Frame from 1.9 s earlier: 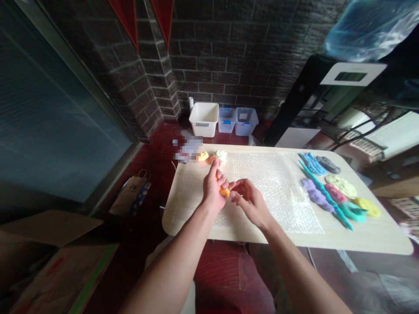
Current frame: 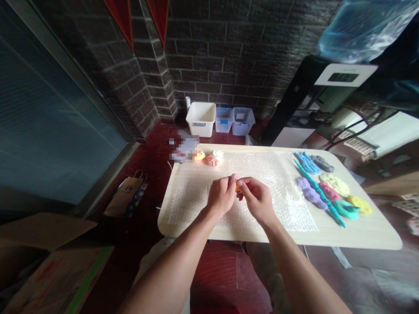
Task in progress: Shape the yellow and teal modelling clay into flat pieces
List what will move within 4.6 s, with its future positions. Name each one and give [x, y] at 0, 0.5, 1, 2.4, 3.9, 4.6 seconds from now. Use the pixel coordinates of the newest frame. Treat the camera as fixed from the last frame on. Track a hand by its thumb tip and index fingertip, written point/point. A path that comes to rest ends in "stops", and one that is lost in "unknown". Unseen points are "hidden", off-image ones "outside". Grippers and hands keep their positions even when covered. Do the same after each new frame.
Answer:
left hand: [236, 175]/[238, 192] [233, 172]/[235, 191] [243, 184]/[243, 191] [239, 190]/[243, 186] [237, 189]/[243, 186] [241, 191]/[246, 187]
right hand: [239, 181]/[235, 187] [235, 190]/[233, 184] [243, 185]/[239, 183] [240, 188]/[239, 188] stops

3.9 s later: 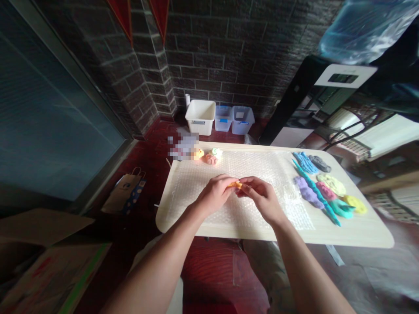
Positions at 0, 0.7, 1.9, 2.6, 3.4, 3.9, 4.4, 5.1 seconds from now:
large yellow-orange clay piece: [236, 185] [234, 187] [220, 179] hidden hidden hidden hidden hidden
small yellow-orange clay piece: hidden hidden [261, 176] [249, 182] [240, 177] [243, 181] [247, 181] [244, 182]
left hand: [235, 187]/[242, 184] [240, 189]/[245, 185] [225, 182]/[227, 180] [233, 174]/[235, 175] [242, 179]/[239, 173] [244, 183]/[240, 180] [248, 187]/[247, 178] [245, 181]/[241, 178]
right hand: [240, 186]/[238, 183] [241, 188]/[239, 186] [261, 175]/[264, 171] [250, 178]/[248, 179] [242, 184]/[238, 175] [244, 187]/[239, 178] [248, 185]/[243, 185] [244, 188]/[242, 182]

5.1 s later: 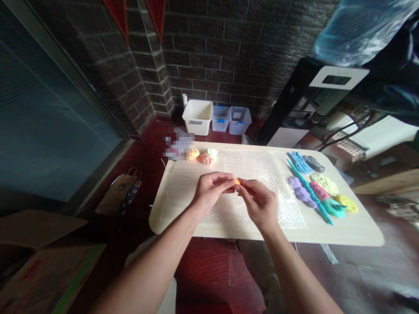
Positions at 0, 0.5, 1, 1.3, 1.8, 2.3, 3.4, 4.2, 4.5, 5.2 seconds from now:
left hand: [237, 181]/[234, 177] [240, 184]/[241, 183] [239, 183]/[239, 181] [239, 182]/[238, 178] [240, 184]/[238, 181] [240, 185]/[239, 182] [237, 179]/[235, 175] [239, 182]/[237, 181] [239, 182]/[237, 175] [239, 184]/[240, 181]

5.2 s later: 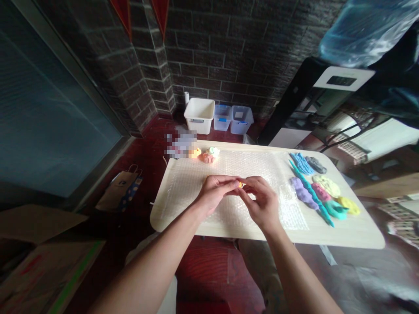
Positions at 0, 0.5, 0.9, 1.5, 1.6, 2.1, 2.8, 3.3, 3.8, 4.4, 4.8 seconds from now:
right hand: [238, 189]/[237, 180] [244, 184]/[244, 177] [240, 189]/[238, 177] [241, 188]/[238, 175] [241, 187]/[237, 180] [240, 188]/[236, 180] [239, 189]/[238, 182] [250, 179]/[243, 180] [239, 188]/[236, 177] [239, 189]/[238, 181] [244, 183]/[241, 179]

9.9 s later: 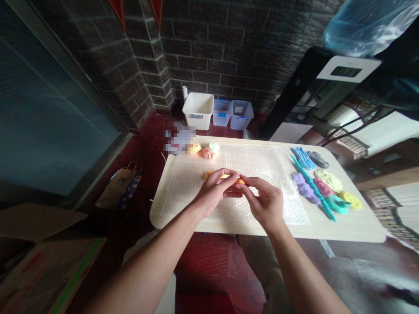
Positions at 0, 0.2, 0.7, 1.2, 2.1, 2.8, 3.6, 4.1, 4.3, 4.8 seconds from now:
left hand: [240, 176]/[239, 177] [240, 177]/[239, 179] [241, 179]/[241, 179] [241, 180]/[241, 174] [241, 179]/[241, 173] [241, 180]/[238, 177] [242, 181]/[241, 174] [240, 178]/[240, 179] [239, 178]/[238, 176] [226, 166]/[231, 175]

